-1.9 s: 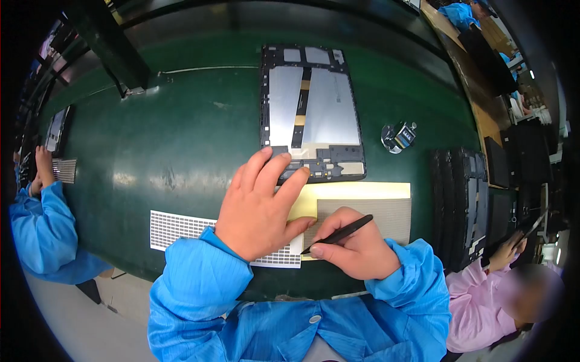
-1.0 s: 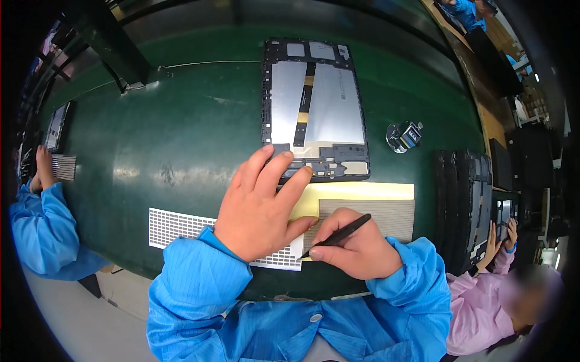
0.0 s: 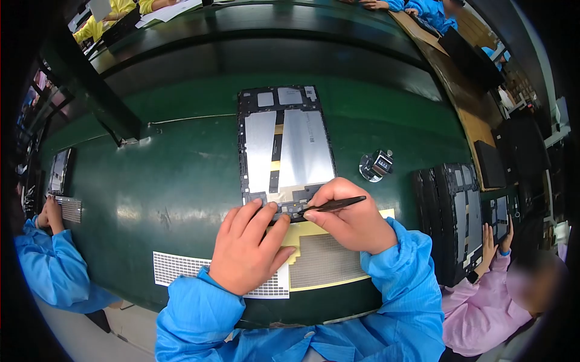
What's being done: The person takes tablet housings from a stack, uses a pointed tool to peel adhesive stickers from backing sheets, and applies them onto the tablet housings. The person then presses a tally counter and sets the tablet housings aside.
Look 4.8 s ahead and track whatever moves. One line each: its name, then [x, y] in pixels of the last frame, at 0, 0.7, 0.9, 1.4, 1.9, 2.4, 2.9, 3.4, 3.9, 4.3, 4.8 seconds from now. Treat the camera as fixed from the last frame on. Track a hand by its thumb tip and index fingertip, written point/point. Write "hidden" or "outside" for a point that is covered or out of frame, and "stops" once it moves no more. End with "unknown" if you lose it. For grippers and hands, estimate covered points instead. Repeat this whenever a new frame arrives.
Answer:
black pointed tweezers: [334, 205] [352, 192] [383, 197] [349, 194] [369, 212] [399, 170] [376, 180] [367, 182] [365, 183] [367, 179] [373, 184]
black and silver tablet housing: [286, 150] [286, 150] [286, 150] [287, 150] [258, 135] [101, 142] [117, 174] [124, 174] stops
left hand: [284, 250]/[285, 217] [287, 249]/[291, 220] [265, 229]/[255, 199] [251, 214]/[240, 190] [253, 254]/[246, 197] [141, 228]/[124, 185] [135, 201]/[117, 200] [298, 265]/[301, 242] [306, 268]/[308, 242] stops
right hand: [308, 217]/[315, 207] [328, 200]/[336, 185] [351, 193]/[352, 181] [327, 197]/[340, 178] [341, 208]/[368, 187] [386, 166]/[398, 156] [365, 174]/[379, 158] [354, 179]/[366, 156] [354, 178]/[363, 156] [356, 180]/[365, 155] [361, 182]/[375, 159]

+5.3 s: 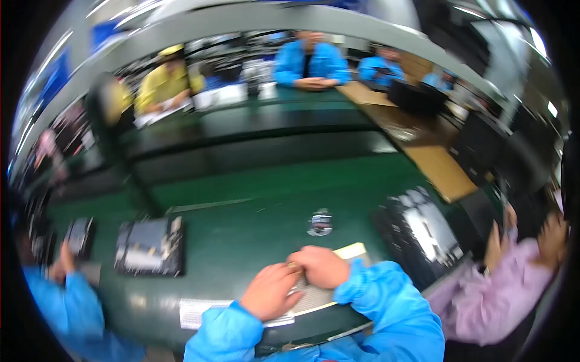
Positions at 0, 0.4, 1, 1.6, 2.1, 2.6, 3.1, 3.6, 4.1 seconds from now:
black pointed tweezers: [332, 256] [334, 287] [462, 254] [464, 274] [422, 271] [311, 248] [319, 245] stops
black and silver tablet housing: [423, 231] [423, 231] [423, 231] [429, 236] [358, 193] [265, 217] stops
stack of tablet housings: [417, 237] [417, 237] [417, 237] [422, 243] [352, 201] [263, 224] stops
left hand: [300, 293]/[301, 273] [301, 295]/[301, 279] [331, 305]/[335, 277] [420, 278]/[415, 264] [336, 274]/[327, 240] [240, 255]/[242, 246] [248, 254]/[246, 244] stops
right hand: [302, 269]/[293, 264] [338, 290]/[337, 286] [453, 248]/[457, 247] [455, 263]/[462, 259] [398, 259]/[419, 244] [294, 245]/[306, 234] [298, 245]/[305, 235] stops

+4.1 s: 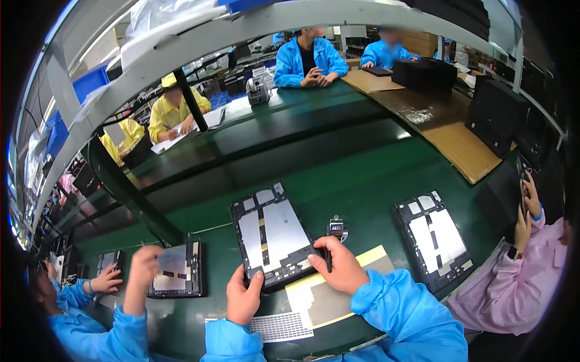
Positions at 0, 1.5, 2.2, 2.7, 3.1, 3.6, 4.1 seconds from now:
left hand: [259, 273]/[256, 263] [162, 317]/[171, 310] [263, 357]/[237, 336] [249, 356]/[231, 348] [164, 324]/[152, 318] [236, 332]/[226, 325] [273, 293]/[243, 268]

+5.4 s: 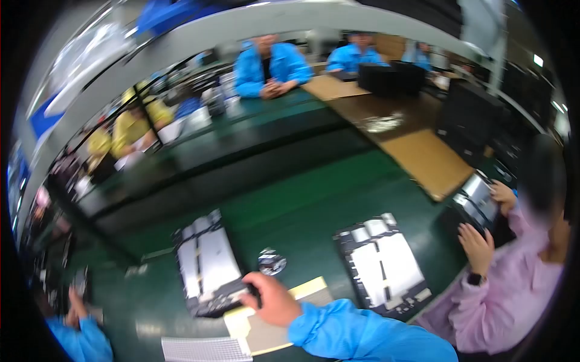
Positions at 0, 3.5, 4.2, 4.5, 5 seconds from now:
black pointed tweezers: [255, 294] hidden [315, 349] [261, 316] [256, 313]
left hand: [165, 357]/[173, 361] outside outside [224, 361]/[215, 347] [240, 358]/[229, 338]
right hand: [241, 298]/[244, 281] [328, 340]/[322, 334] [307, 346]/[301, 343] [251, 323]/[252, 319] [244, 324]/[248, 316]

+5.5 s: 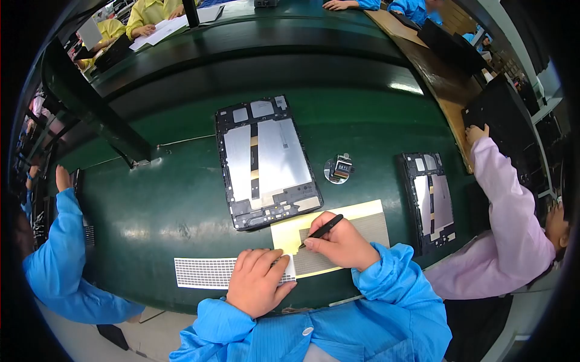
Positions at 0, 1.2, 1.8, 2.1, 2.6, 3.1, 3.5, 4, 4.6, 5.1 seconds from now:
black pointed tweezers: [323, 230] [294, 193] [325, 225] [321, 229] [336, 209] [314, 185] [315, 186] [312, 187] [317, 189] [319, 192]
left hand: [290, 285]/[287, 260] [261, 238]/[259, 221] [267, 239]/[266, 220] stops
right hand: [306, 243]/[310, 233] [276, 209]/[280, 199] [310, 238]/[314, 229] [307, 243]/[310, 232] [314, 222]/[319, 212] [295, 199]/[301, 191] [296, 200]/[302, 193] [295, 202]/[300, 194] [297, 204]/[302, 195] [298, 209]/[302, 197]

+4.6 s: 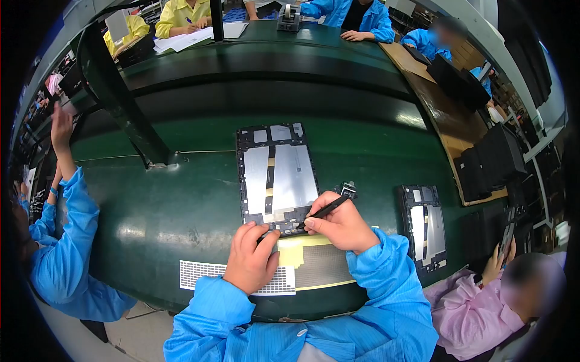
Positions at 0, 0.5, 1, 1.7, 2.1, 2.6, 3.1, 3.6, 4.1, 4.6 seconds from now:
black pointed tweezers: [324, 210] [327, 213] [316, 265] [315, 269] [321, 217] [315, 218] [326, 215] [346, 212] [335, 220] [337, 241]
black and silver tablet housing: [277, 178] [277, 178] [277, 178] [277, 178] [277, 178] [277, 178] [277, 178] [277, 178] [277, 178] [242, 205]
left hand: [273, 255]/[276, 234] [273, 255]/[275, 234] [282, 263]/[278, 232] [285, 268]/[277, 233] [281, 261]/[276, 233] [280, 259]/[276, 232] unknown
right hand: [307, 221]/[311, 214] [307, 226]/[312, 216] [299, 277]/[303, 269] [299, 280]/[303, 271] [301, 230]/[307, 221] [296, 230]/[301, 220] [308, 227]/[313, 217] [322, 220]/[326, 209] [324, 213]/[325, 203] [319, 235]/[322, 223]

